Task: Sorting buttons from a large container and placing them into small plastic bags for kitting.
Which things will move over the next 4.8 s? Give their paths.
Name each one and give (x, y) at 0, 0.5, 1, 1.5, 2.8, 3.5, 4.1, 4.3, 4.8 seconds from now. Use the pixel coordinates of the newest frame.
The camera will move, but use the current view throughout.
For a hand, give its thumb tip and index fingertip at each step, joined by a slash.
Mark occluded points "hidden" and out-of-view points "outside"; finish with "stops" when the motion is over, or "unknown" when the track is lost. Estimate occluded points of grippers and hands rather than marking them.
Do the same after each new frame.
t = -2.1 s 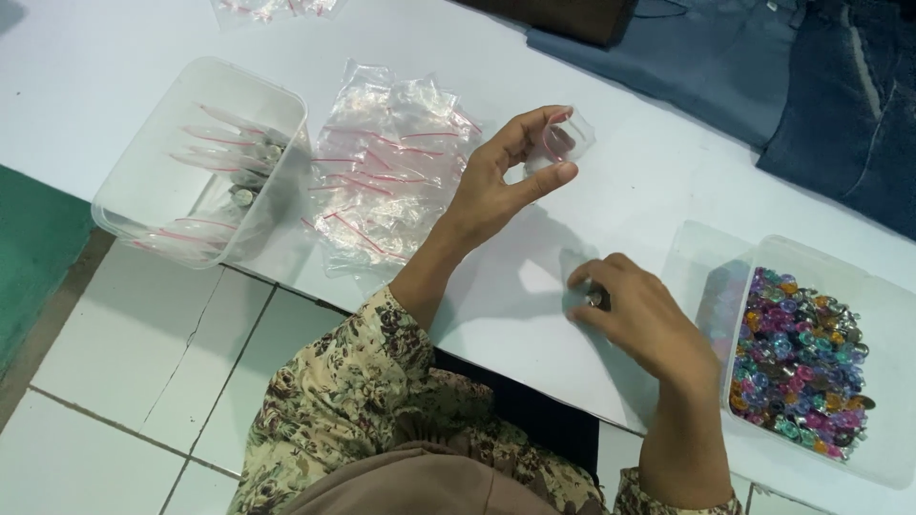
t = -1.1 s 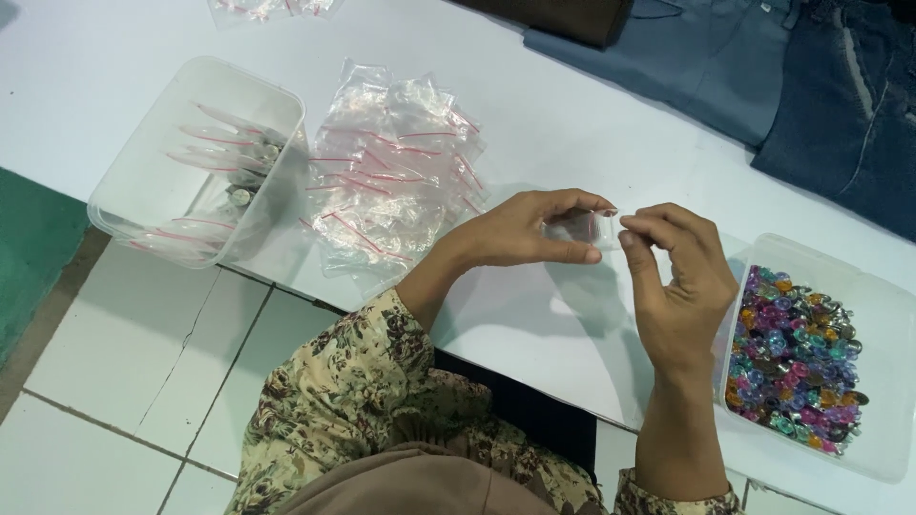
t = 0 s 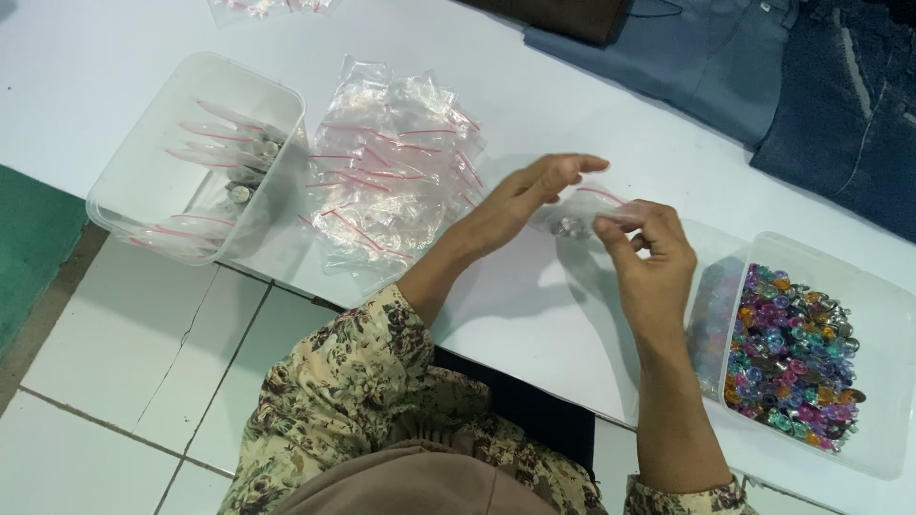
small clear zip bag with red seal: (587, 212) (604, 202) (595, 202) (602, 186) (609, 209) (609, 219) (598, 205) (601, 202) (603, 215)
left hand: (567, 162)/(604, 157) (554, 199)/(576, 157) (578, 217)/(573, 219) (589, 209)/(592, 185) (586, 217)/(584, 219) (593, 228)/(582, 230) (590, 212)/(587, 206) (590, 206)/(587, 203) (592, 225)/(587, 220)
right hand: (593, 219)/(605, 216) (600, 211)/(601, 224) (600, 209)/(596, 220) (576, 224)/(583, 217) (587, 216)/(584, 216) (594, 211)/(594, 219) (561, 235)/(574, 230) (600, 206)/(588, 222) (606, 206)/(601, 212)

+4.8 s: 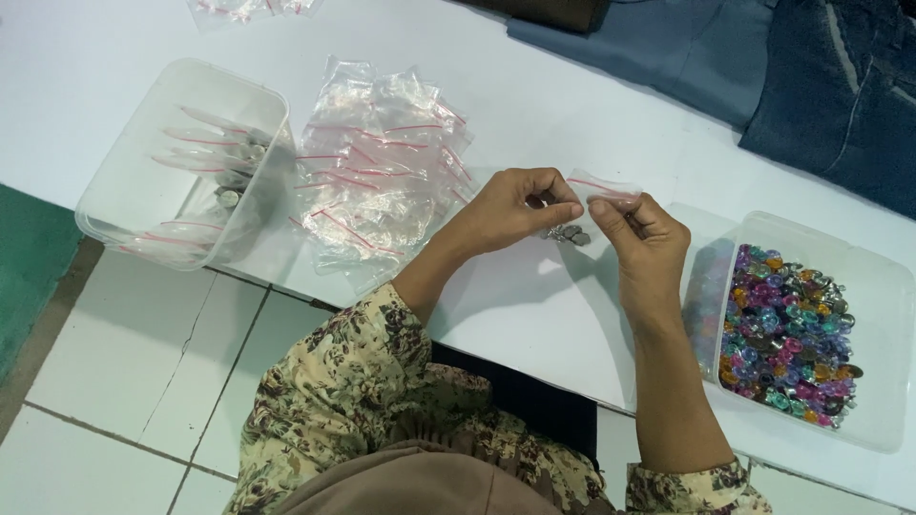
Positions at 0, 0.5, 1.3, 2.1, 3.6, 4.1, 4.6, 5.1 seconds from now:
small clear zip bag with red seal: (591, 205) (578, 206) (573, 221) (552, 226) (174, 80) (226, 137) (234, 131) (234, 131)
left hand: (580, 215)/(576, 210) (587, 204)/(585, 198) (588, 206)/(588, 201) (572, 203)/(569, 198) (232, 176)/(241, 165) (245, 210)/(251, 168) (583, 297)/(600, 286) (697, 367)/(690, 384)
right hand: (593, 195)/(589, 202) (590, 200)/(586, 200) (545, 223)/(550, 218) (586, 211)/(587, 208) (210, 63)/(203, 50) (273, 147)/(263, 130) (635, 333)/(620, 309) (817, 439)/(753, 403)

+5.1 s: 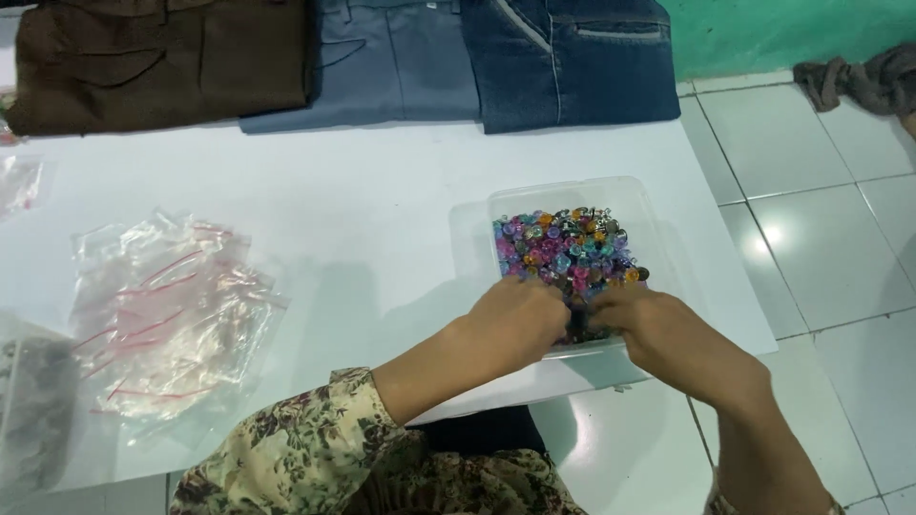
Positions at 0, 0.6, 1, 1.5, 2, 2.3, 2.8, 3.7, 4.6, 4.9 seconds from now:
dark metal button: hidden hidden hidden hidden hidden hidden (560, 251) (383, 295) stops
left hand: (534, 324)/(537, 341) (520, 241)/(540, 251) (524, 241)/(536, 257) (533, 250)/(543, 259) (556, 242)/(561, 252) (569, 244)/(578, 248) (545, 248)/(562, 243) (371, 299)/(378, 288) (539, 256)/(545, 260) (536, 258)/(544, 260)
right hand: (639, 334)/(589, 329) (634, 272)/(599, 255) (604, 271)/(584, 265) (602, 278)/(586, 260) (626, 262)/(609, 244) (617, 258)/(607, 236) (605, 260)/(600, 254) (391, 296)/(383, 294) (579, 264)/(565, 256) (575, 255)/(565, 250)

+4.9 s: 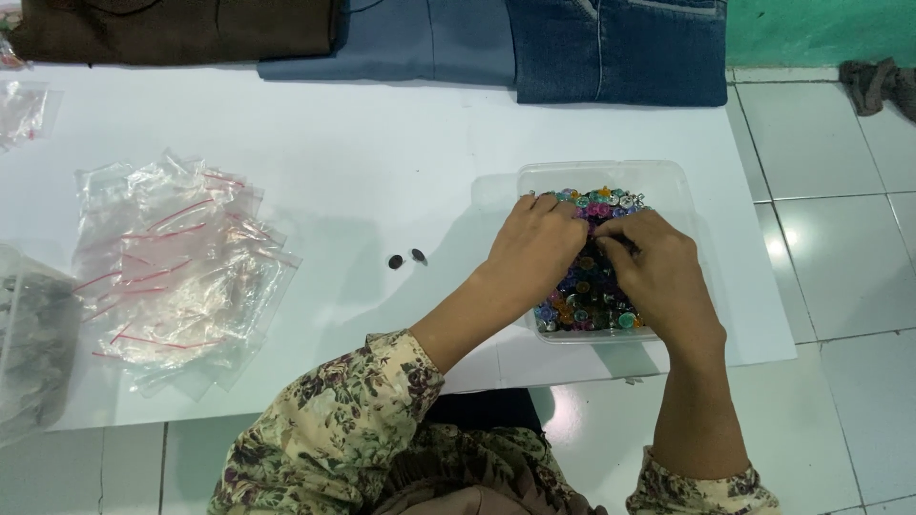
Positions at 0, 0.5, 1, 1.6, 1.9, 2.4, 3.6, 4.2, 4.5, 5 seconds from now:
dark metal button: hidden hidden hidden (459, 305) (412, 278) hidden (402, 269) stops
left hand: (560, 237)/(568, 239) (549, 235)/(563, 223) (553, 236)/(561, 227) (372, 284)/(372, 282) (382, 286)/(380, 281) (479, 251)/(482, 241) (547, 242)/(541, 243) (374, 296)/(372, 305) (395, 309)/(388, 300) (538, 290)/(550, 284)
right hand: (605, 237)/(594, 230) (607, 234)/(601, 229) (608, 233)/(602, 227) (460, 315)/(453, 304) (409, 278)/(401, 273) (527, 258)/(522, 250) (609, 232)/(607, 223) (404, 297)/(401, 291) (403, 310)/(398, 297) (610, 274)/(603, 258)

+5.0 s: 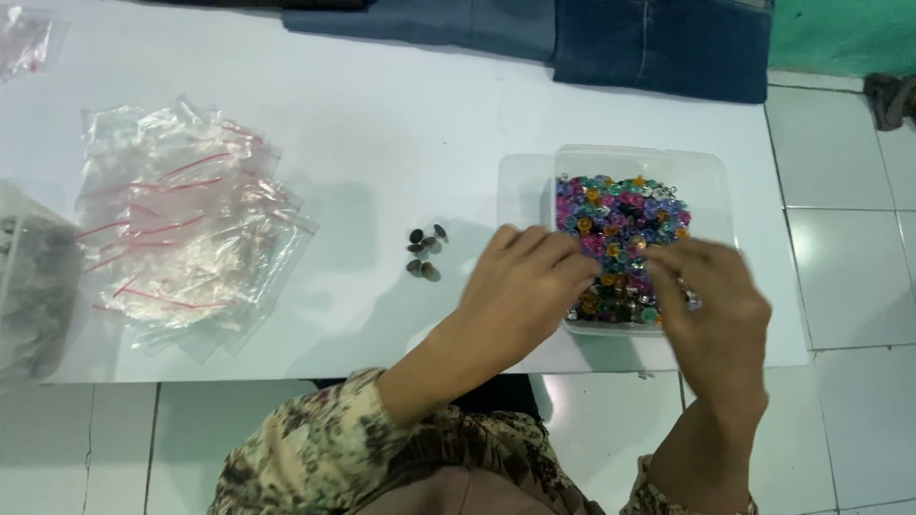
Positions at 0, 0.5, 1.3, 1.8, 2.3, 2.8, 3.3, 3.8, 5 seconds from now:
dark metal button: hidden hidden (554, 274) (419, 285) (417, 280) (417, 280) (417, 280) hidden hidden
left hand: (579, 275)/(592, 270) (627, 224)/(630, 245) (549, 284)/(547, 267) (407, 291)/(407, 284) (565, 261)/(570, 248) (616, 211)/(625, 236) (610, 213)/(629, 225) (536, 230)/(538, 224) (293, 204)/(288, 190)
right hand: (653, 265)/(648, 248) (702, 274)/(672, 254) (613, 276)/(619, 273) (438, 296)/(429, 286) (615, 305)/(615, 289) (695, 270)/(689, 258) (679, 295)/(667, 287) (676, 298)/(670, 279) (334, 183)/(328, 161)

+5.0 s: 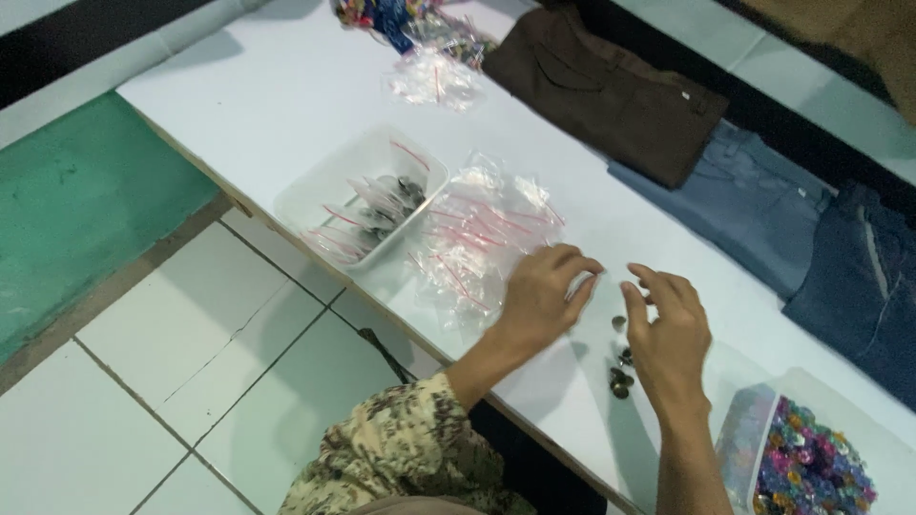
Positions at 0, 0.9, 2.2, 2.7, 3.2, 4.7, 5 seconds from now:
small clear zip bag with red seal: (608, 280) (614, 265) (653, 275) (643, 264) (644, 262) (654, 287) (653, 266)
left hand: (592, 278)/(597, 269) (601, 265)/(605, 251) (653, 304)/(663, 233) (656, 286)/(649, 240) (652, 287)/(647, 238) (660, 313)/(661, 264) (666, 293)/(657, 245)
right hand: (628, 283)/(631, 268) (631, 268)/(629, 257) (653, 287)/(649, 292) (683, 293)/(683, 284) (617, 325)/(625, 315) (682, 289)/(686, 279) (657, 331)/(654, 327)

